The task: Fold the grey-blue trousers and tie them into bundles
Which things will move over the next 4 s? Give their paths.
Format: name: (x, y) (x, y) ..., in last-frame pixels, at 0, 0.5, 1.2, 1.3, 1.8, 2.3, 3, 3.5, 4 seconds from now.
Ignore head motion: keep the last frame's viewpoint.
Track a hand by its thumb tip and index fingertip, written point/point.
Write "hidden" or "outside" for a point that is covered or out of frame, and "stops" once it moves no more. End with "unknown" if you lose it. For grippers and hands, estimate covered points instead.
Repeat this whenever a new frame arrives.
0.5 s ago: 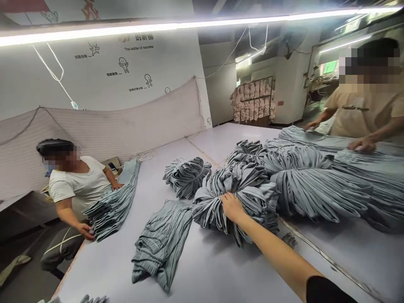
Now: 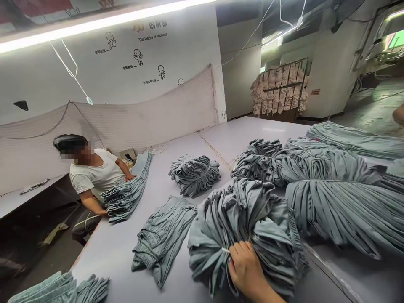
tied bundle of grey-blue trousers: (243, 237) (236, 286) outside outside (249, 291) (252, 286) (251, 295) (248, 272) (223, 276)
right hand: (234, 256)/(231, 260) outside outside/(243, 272) (242, 302)/(237, 265) (239, 245)/(230, 238) (216, 235)/(215, 241) (226, 246)/(227, 263) (296, 236)/(294, 231) outside

